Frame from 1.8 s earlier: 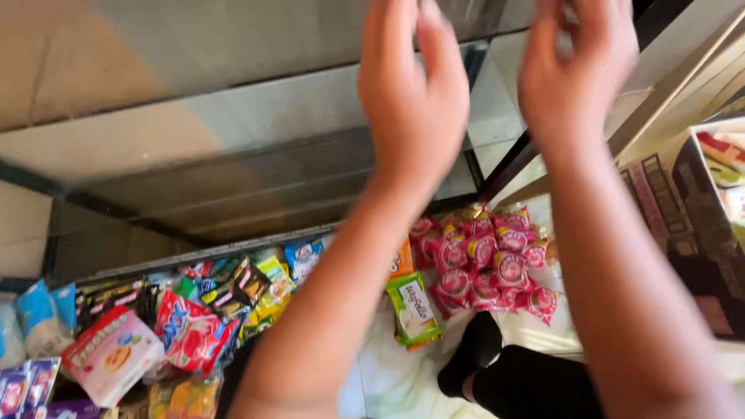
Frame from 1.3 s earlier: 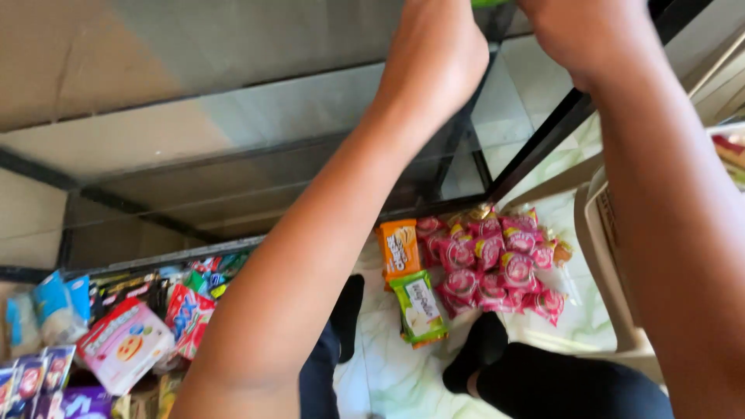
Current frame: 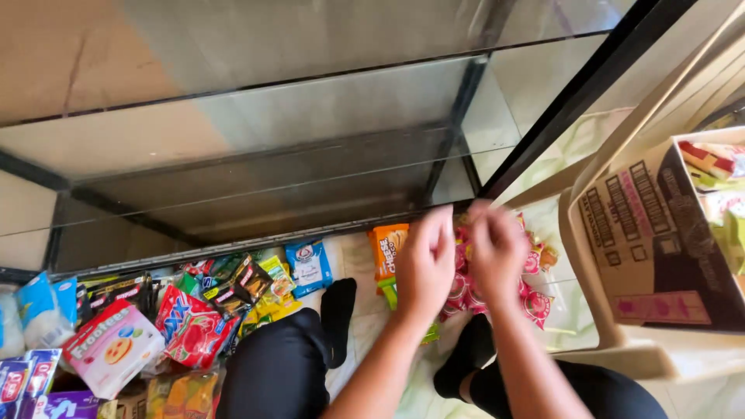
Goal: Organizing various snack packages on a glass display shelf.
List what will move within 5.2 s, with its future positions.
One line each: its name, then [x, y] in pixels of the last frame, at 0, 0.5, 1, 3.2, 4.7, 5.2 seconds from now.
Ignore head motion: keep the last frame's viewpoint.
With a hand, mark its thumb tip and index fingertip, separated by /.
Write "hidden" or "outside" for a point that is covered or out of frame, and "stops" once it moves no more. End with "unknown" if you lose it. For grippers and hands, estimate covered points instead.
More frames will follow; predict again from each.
Coffee-mate creamer pouch: hidden hidden [502, 88] hidden [367, 226] [367, 226]
Coffee-mate creamer pouch: hidden hidden hidden outside [363, 250] [377, 277]
left hand: [449, 228]/[446, 209] outside [473, 50]/[448, 51] unknown
right hand: [478, 216]/[476, 211] outside [553, 78]/[554, 61] outside [387, 254]/[380, 246] outside

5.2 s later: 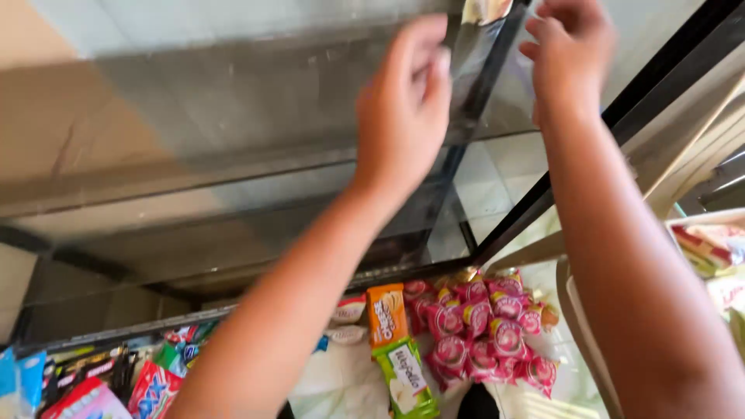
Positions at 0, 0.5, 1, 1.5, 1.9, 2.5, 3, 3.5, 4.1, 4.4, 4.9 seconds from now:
Coffee-mate creamer pouch: [487, 10] [493, 32] [437, 175] [359, 302] [363, 294] [357, 336] [357, 336] [357, 336] [357, 336] hidden hidden
red Maxx cherry candy bag: [155, 392] [155, 392] [155, 392] [155, 392] [155, 392] [155, 392] [155, 392] [155, 392] [155, 392] [163, 337] [177, 334]
left hand: [443, 62]/[433, 29] [495, 7]/[480, 8] [401, 195]/[392, 186] [351, 308]/[346, 296] [355, 296]/[352, 286] [348, 278]/[344, 266] [330, 304]/[334, 292] [260, 310]/[258, 294] [124, 352]/[121, 343] [155, 359]/[154, 353] [175, 342]/[96, 352]
right hand: [542, 21]/[544, 6] [497, 32]/[502, 30] [453, 202]/[466, 178] [365, 309]/[363, 297] [376, 296]/[375, 288] [387, 317]/[387, 290] [346, 328]/[336, 317] [297, 280]/[294, 268] [197, 339]/[197, 329] [206, 336]/[210, 301] [191, 322]/[200, 315]

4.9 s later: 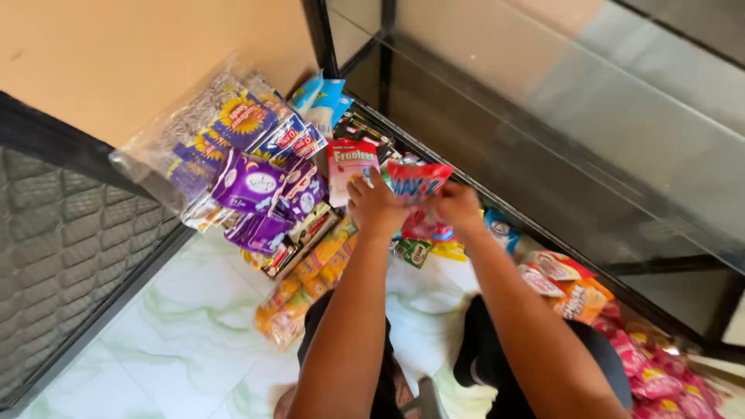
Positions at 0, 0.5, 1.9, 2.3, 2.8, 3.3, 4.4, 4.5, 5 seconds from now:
red Maxx cherry candy bag: [419, 198] [560, 271] [541, 238] [523, 245] [592, 229] [544, 201] [548, 193] [547, 192] [520, 196]
left hand: [412, 201]/[372, 165] [567, 309]/[515, 253] [516, 185]/[514, 192] [505, 184]/[503, 188] [543, 244]/[538, 210] [523, 190]/[516, 194] [523, 208]/[519, 184] [521, 205]/[516, 184] [499, 198]/[487, 179]
right hand: [426, 197]/[432, 197] [557, 274]/[542, 240] [561, 201]/[551, 199] [564, 198]/[549, 197] [650, 192]/[636, 187] [586, 210]/[560, 202] [542, 231]/[553, 196] [540, 230]/[547, 197] [523, 219]/[520, 201]

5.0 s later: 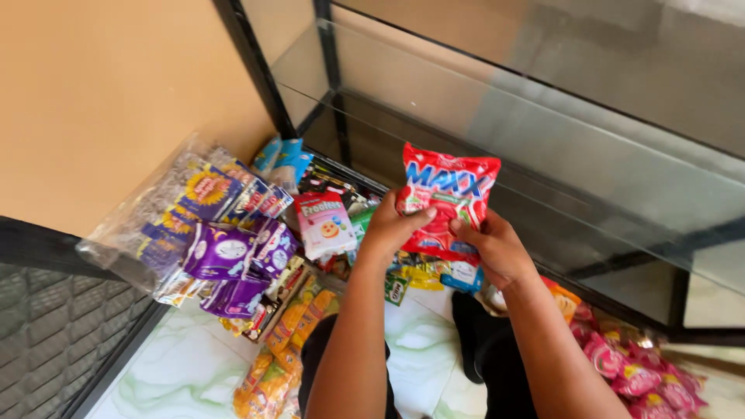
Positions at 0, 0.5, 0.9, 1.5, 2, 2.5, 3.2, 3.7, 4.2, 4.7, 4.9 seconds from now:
red Maxx cherry candy bag: [447, 203] [425, 179] [510, 36] [466, 98] [368, 166] [353, 126] [344, 121] [343, 115] stops
green menthol candy bag: [361, 226] [361, 226] [361, 226] [361, 226] [361, 226] [361, 226] [361, 226] [361, 226] [359, 188] [324, 197] [334, 252]
left hand: [434, 208]/[425, 193] [429, 194]/[412, 170] [482, 32]/[453, 9] [420, 116]/[411, 97] [360, 188]/[360, 177] [346, 138]/[338, 126] [355, 147]/[345, 135] [371, 175]/[372, 169] [374, 234]/[375, 225] [381, 220]/[371, 196] [405, 218]/[385, 174]
right hand: [455, 222]/[453, 208] [458, 207]/[457, 191] [525, 56]/[525, 46] [475, 144]/[469, 130] [392, 198]/[389, 190] [373, 149]/[373, 143] [368, 140]/[366, 125] [381, 194]/[378, 189] [380, 225]/[386, 208] [414, 210]/[411, 189] [444, 212]/[445, 171]

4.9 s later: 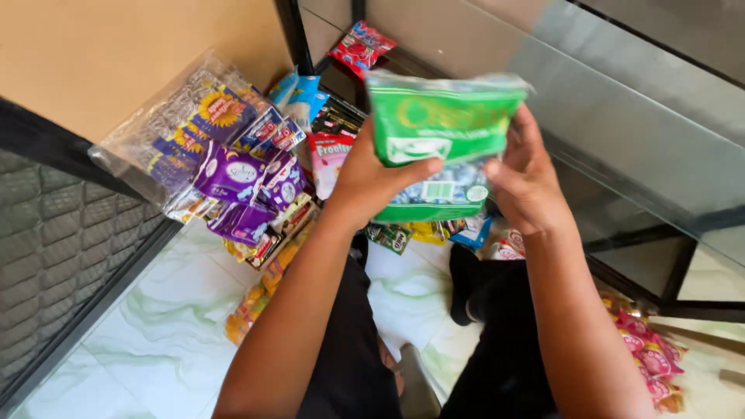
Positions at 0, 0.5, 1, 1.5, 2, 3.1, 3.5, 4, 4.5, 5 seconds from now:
green menthol candy bag: [440, 147] [452, 180] [479, 181] [509, 172] [433, 176] [373, 107] [361, 63] [345, 56] [348, 68] [361, 67]
blue Mentos bag: [389, 195] [389, 195] [389, 195] [389, 195] [389, 195] [389, 195] [389, 195] [389, 195] [389, 195] [403, 191]
left hand: [439, 167]/[419, 117] [440, 171]/[428, 146] [442, 165]/[435, 154] [463, 202]/[461, 181] [409, 184]/[412, 182] [383, 159]/[377, 157] [364, 111]/[357, 102] [365, 88]/[349, 70] [361, 105]/[367, 78] [413, 189]/[412, 190]
right hand: [483, 165]/[486, 120] [454, 170]/[448, 154] [456, 170]/[462, 138] [513, 127]/[501, 129] [439, 185]/[432, 162] [407, 150]/[401, 149] [390, 106]/[389, 99] [365, 90]/[366, 87] [387, 86]/[386, 81] [423, 205]/[425, 200]

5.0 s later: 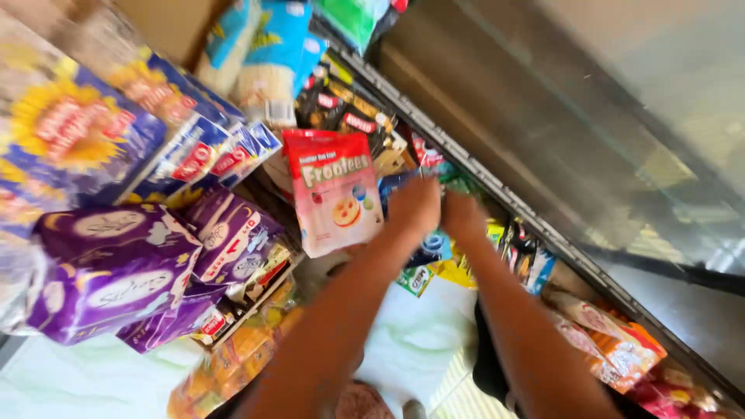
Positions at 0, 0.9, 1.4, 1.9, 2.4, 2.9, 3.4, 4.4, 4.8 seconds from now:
blue Mentos bag: [419, 221] hidden hidden hidden hidden hidden hidden [404, 67] outside
left hand: [433, 190]/[430, 188] [451, 296]/[436, 243] outside/[534, 344] [604, 370]/[562, 317] outside/[559, 330] [529, 313]/[521, 267] [524, 372]/[515, 299] [365, 93]/[362, 65] outside
right hand: [442, 207]/[445, 197] [518, 354]/[505, 280] outside/[679, 416] [678, 407]/[679, 372] outside outside/[607, 348] [607, 414]/[574, 339] [422, 116]/[424, 103] outside

